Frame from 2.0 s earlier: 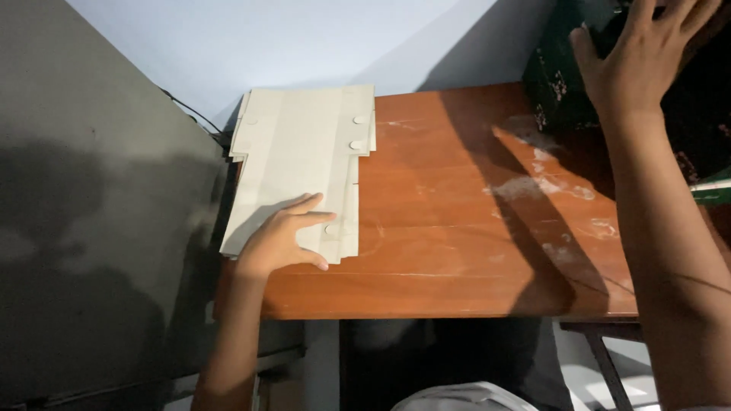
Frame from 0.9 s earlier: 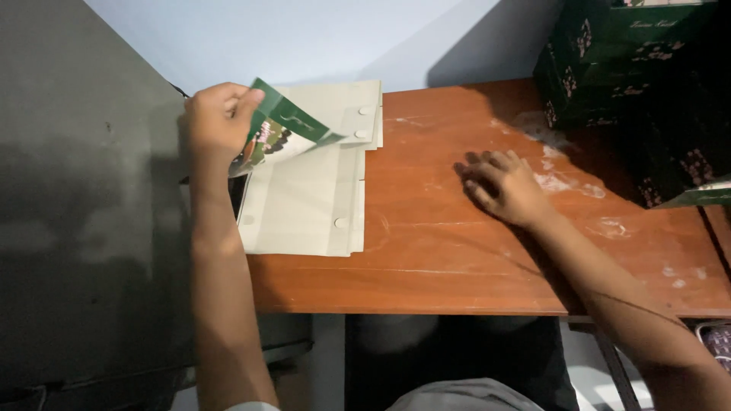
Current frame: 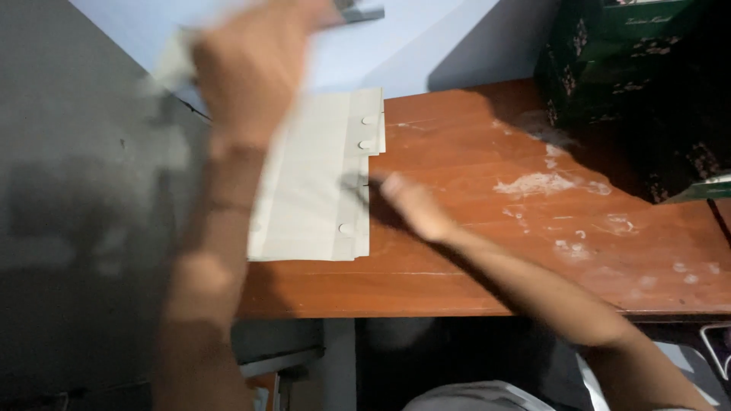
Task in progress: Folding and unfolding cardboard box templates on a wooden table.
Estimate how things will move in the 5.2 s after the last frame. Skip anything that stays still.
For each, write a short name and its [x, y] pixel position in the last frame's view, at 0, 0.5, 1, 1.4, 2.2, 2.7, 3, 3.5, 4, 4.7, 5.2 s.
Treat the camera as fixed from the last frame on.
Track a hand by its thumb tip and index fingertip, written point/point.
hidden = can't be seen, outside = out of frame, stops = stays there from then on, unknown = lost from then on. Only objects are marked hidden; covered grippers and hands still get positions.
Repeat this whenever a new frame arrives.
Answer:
green and cream cardboard box template: [299, 29] [458, 214] [477, 233] [477, 237] [481, 233] [476, 232] [474, 231] [474, 234] [475, 225] [480, 232] [489, 233]
left hand: [312, 62]/[318, 72] [507, 259]/[515, 240] [472, 206]/[446, 156] [489, 197]/[477, 140] [463, 184]/[451, 128] [444, 182]/[430, 144] [455, 181]/[429, 145] [441, 186]/[428, 166] [400, 170]/[414, 141] [480, 175]/[473, 110] [474, 162]/[458, 131]
right hand: [382, 184]/[361, 173] [504, 172]/[506, 155] [508, 148]/[524, 124] [485, 175]/[480, 153] [479, 180]/[486, 123] [499, 148]/[507, 128] [466, 163]/[463, 132] [453, 176]/[444, 155] [488, 174]/[535, 122] [519, 160]/[545, 115] [535, 182]/[557, 147]

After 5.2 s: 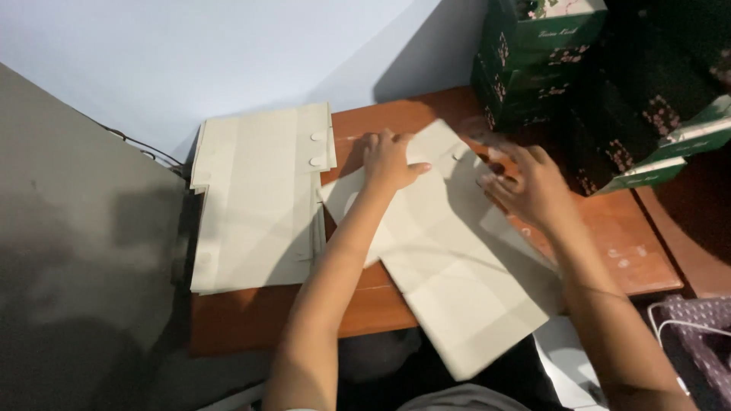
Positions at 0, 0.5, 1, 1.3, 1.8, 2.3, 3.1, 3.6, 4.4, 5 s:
green and cream cardboard box template: [448, 234] [446, 220] [444, 221] [444, 219] [441, 217] [441, 213] [443, 210] [403, 202] [396, 211] [400, 211]
left hand: [427, 166]/[409, 136] [447, 211]/[438, 167] [448, 209]/[455, 191] [447, 206]/[453, 190] [425, 274]/[433, 225] [438, 240]/[428, 208] [419, 228]/[423, 243] [436, 233]/[449, 205] [442, 274]/[430, 238] [440, 273]/[441, 231]
right hand: [484, 181]/[501, 147] [478, 205]/[486, 170] [468, 227]/[464, 188] [486, 239]/[485, 188] [454, 277]/[456, 203] [444, 253]/[445, 205] [512, 223]/[550, 168] [464, 251]/[467, 226] [440, 307]/[450, 234] [450, 307]/[446, 262]

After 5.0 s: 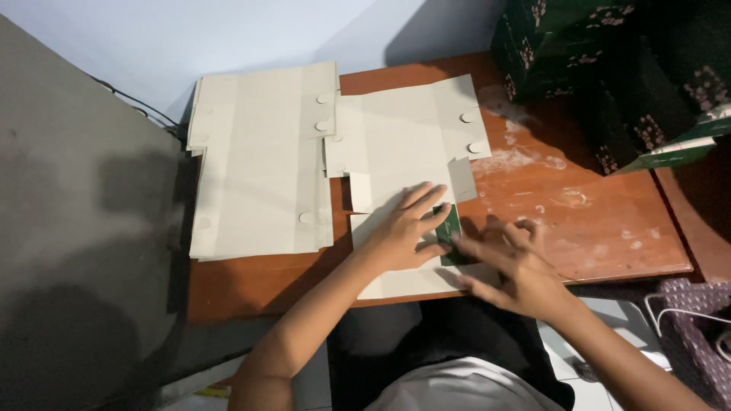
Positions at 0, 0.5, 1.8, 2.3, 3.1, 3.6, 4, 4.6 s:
green and cream cardboard box template: [409, 185] [410, 185] [431, 173] [429, 166] [427, 161] [430, 163] [425, 161] [422, 163]
left hand: [446, 251]/[450, 208] [398, 262]/[380, 240] [380, 242]/[374, 209] [385, 242]/[381, 213] [482, 294]/[477, 243] [482, 296]/[475, 244] [443, 300]/[402, 259] [427, 299]/[415, 261]
right hand: [457, 285]/[456, 240] [469, 238]/[483, 202] [430, 234]/[431, 205] [490, 252]/[527, 228] [481, 265]/[496, 219] [483, 282]/[499, 243] [501, 235]/[528, 200] [499, 236]/[508, 211]

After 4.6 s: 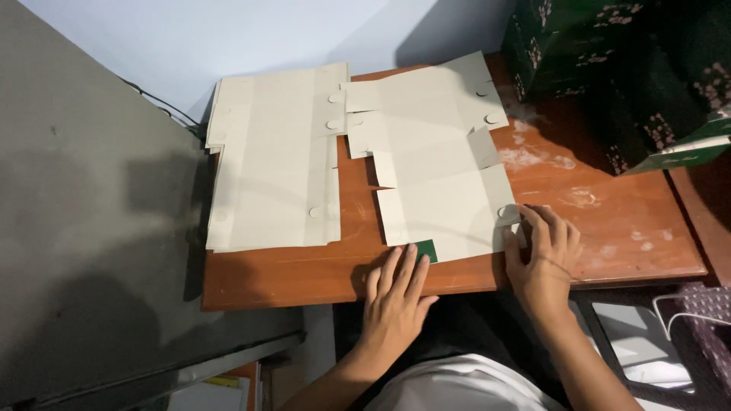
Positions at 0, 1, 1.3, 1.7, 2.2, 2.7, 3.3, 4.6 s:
green and cream cardboard box template: [434, 161] [432, 176] [431, 177] [426, 179] [426, 180] [422, 149] [415, 145] [436, 143]
left hand: [436, 295]/[425, 257] [444, 283]/[437, 263] [427, 278]/[395, 276] [455, 255]/[440, 243] [422, 278]/[402, 259] [383, 150]/[356, 127] [419, 197]/[410, 171] [403, 198]/[360, 152]
right hand: [511, 235]/[519, 210] [491, 299]/[488, 247] [491, 246]/[499, 235] [451, 241]/[461, 205] [486, 259]/[503, 230] [464, 131]/[486, 97] [422, 193]/[421, 152] [466, 193]/[512, 113]

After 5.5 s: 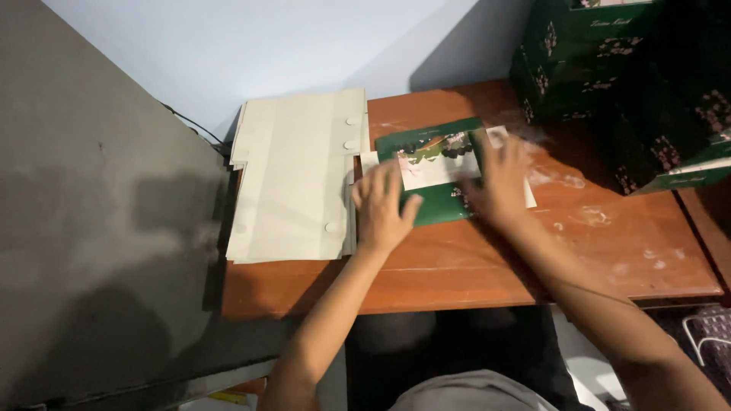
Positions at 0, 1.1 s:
left hand: [417, 195]/[397, 163] [430, 223]/[383, 178]
right hand: [457, 169]/[480, 139] [491, 201]/[520, 155]

